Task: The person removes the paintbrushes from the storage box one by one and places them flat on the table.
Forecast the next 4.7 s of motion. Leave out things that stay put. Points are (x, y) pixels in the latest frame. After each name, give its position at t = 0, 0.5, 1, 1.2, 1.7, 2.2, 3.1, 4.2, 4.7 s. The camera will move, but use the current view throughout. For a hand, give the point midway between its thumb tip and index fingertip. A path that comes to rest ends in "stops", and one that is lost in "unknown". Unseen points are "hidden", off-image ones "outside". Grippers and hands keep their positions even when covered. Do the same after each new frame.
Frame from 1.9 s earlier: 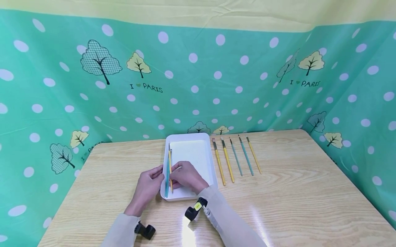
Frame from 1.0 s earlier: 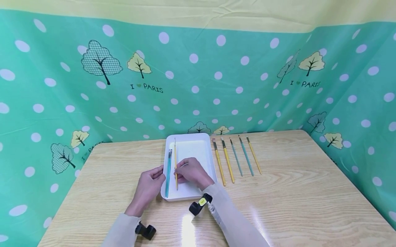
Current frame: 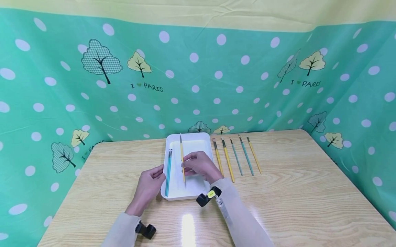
thin yellow paintbrush: (183, 158) (186, 156) (189, 153) (191, 152) (195, 151) (198, 150) (208, 147) (222, 146) (228, 145)
right hand: (179, 165) (183, 163) (187, 160) (188, 159) (192, 157) (196, 156) (206, 152) (221, 150) (227, 150)

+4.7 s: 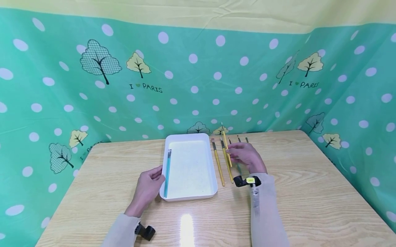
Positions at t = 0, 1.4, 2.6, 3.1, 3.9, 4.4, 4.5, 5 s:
thin yellow paintbrush: (226, 145) (241, 149) (251, 150) (256, 149) (259, 151) stops
right hand: (226, 150) (241, 152) (254, 153) (259, 154) (262, 157) stops

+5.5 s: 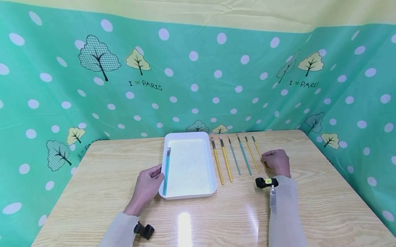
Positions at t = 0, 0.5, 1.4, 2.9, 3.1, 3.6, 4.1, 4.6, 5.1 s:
right hand: (262, 160) (262, 160) (258, 155) (239, 149) (235, 149) (227, 148) (218, 149) (213, 149) (205, 151)

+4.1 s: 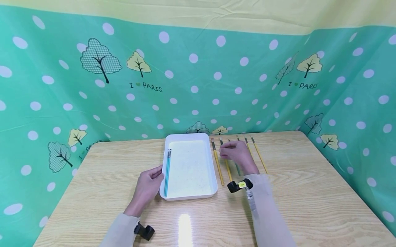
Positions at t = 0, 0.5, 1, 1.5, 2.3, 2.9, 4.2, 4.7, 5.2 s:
right hand: (218, 149) (213, 150) (205, 152) (197, 157) (184, 166) (176, 173) (165, 181) (163, 184) (162, 187)

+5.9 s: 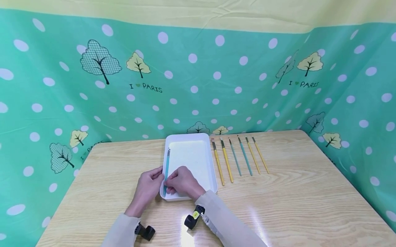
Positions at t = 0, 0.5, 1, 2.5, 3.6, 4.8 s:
thin teal paintbrush: (167, 173) (168, 172) (168, 169) (172, 169) (176, 168) (180, 165)
right hand: (163, 185) (162, 187) (164, 183) (169, 176) (173, 173) (177, 170)

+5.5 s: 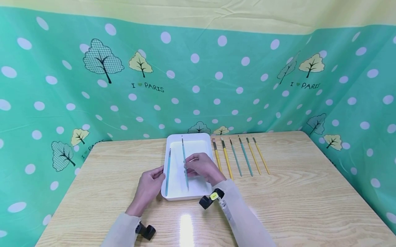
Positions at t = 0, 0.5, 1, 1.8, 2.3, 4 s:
thin teal paintbrush: (185, 163) (188, 162) (193, 160) (200, 157) (205, 155) (222, 153)
right hand: (182, 165) (184, 164) (189, 160) (197, 158) (202, 156) (220, 150)

